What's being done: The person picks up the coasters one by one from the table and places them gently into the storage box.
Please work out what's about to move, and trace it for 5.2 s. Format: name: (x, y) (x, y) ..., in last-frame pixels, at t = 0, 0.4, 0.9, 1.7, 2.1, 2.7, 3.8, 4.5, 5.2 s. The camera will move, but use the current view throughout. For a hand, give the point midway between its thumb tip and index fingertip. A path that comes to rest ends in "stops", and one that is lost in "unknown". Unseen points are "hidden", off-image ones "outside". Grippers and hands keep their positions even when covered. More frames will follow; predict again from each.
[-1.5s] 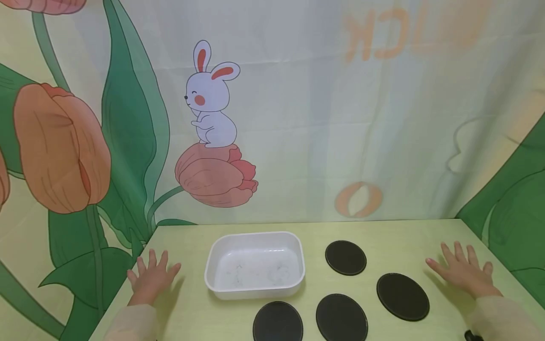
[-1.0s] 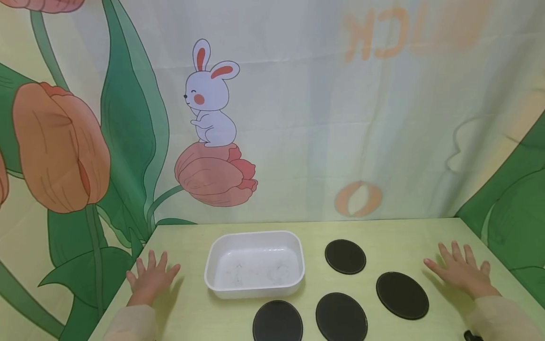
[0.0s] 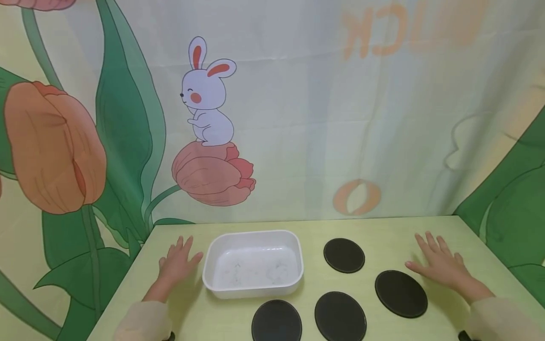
round black coaster: (401, 294) (401, 294) (401, 294) (401, 293) (402, 294) (401, 294) (407, 293) (367, 263) (329, 255)
left hand: (202, 239) (208, 242) (212, 249) stops
right hand: (400, 241) (395, 243) (397, 254) (391, 268) (393, 271) (395, 270) (403, 264) (372, 243) (339, 237)

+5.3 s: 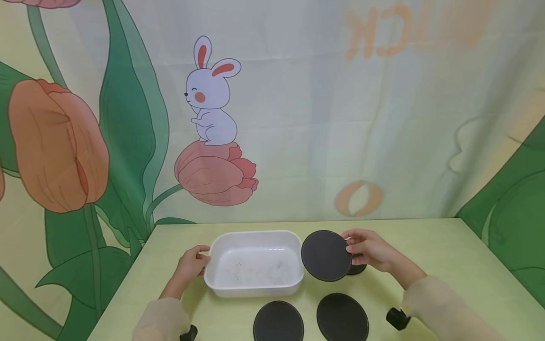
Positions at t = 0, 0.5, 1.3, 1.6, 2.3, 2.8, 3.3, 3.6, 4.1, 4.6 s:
round black coaster: (326, 256) (302, 251) (265, 254) (255, 254) (251, 265) stops
right hand: (337, 238) (314, 235) (281, 239) (274, 241) (267, 250) (270, 252) (274, 246) (283, 247) (308, 250) (329, 261)

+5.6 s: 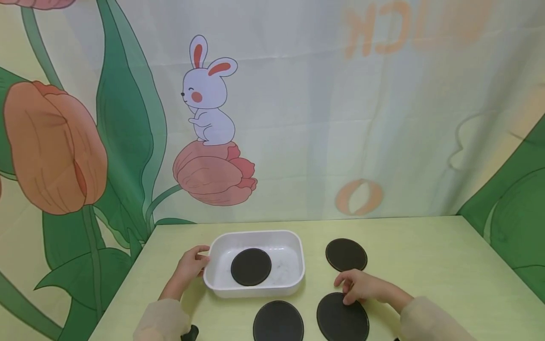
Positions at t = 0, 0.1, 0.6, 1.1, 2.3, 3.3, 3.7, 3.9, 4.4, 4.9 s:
round black coaster: (343, 318) (343, 318) (343, 319) (343, 318) (341, 318) (282, 267) (263, 257) (256, 258) (250, 259) (250, 264)
right hand: (335, 285) (334, 286) (336, 289) (337, 288) (338, 283) (296, 246) (280, 241) (274, 243) (267, 245) (266, 248)

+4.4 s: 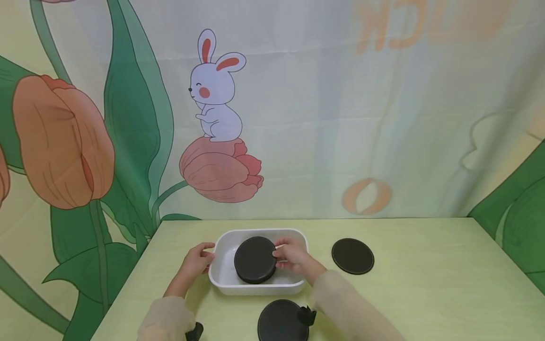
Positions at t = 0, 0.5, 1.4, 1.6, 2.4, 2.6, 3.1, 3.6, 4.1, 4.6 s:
right hand: (273, 243) (272, 247) (274, 250) (276, 248) (307, 226) (319, 225) (343, 228) (356, 235) (355, 239) (356, 243)

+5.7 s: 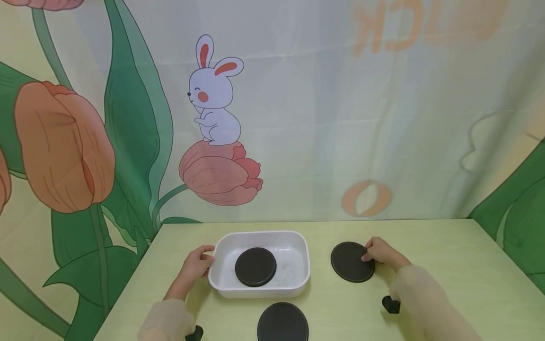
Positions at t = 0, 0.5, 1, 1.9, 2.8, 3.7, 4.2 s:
round black coaster: (353, 261) (354, 261) (352, 250) (308, 237) (269, 247) (255, 258) (255, 263)
right hand: (358, 249) (361, 245) (360, 233) (321, 226) (285, 235) (273, 245) (273, 250)

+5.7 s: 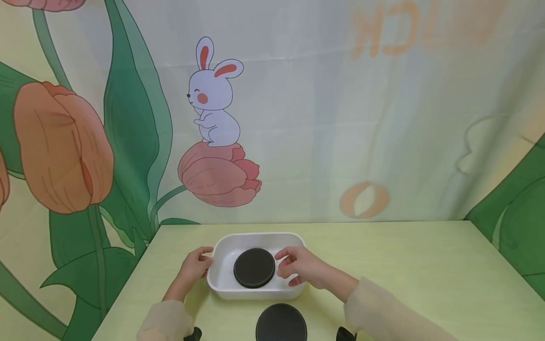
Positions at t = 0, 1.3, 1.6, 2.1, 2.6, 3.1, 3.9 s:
right hand: (277, 258) (296, 298) (293, 301) (293, 306) (293, 309) (295, 309) (298, 308)

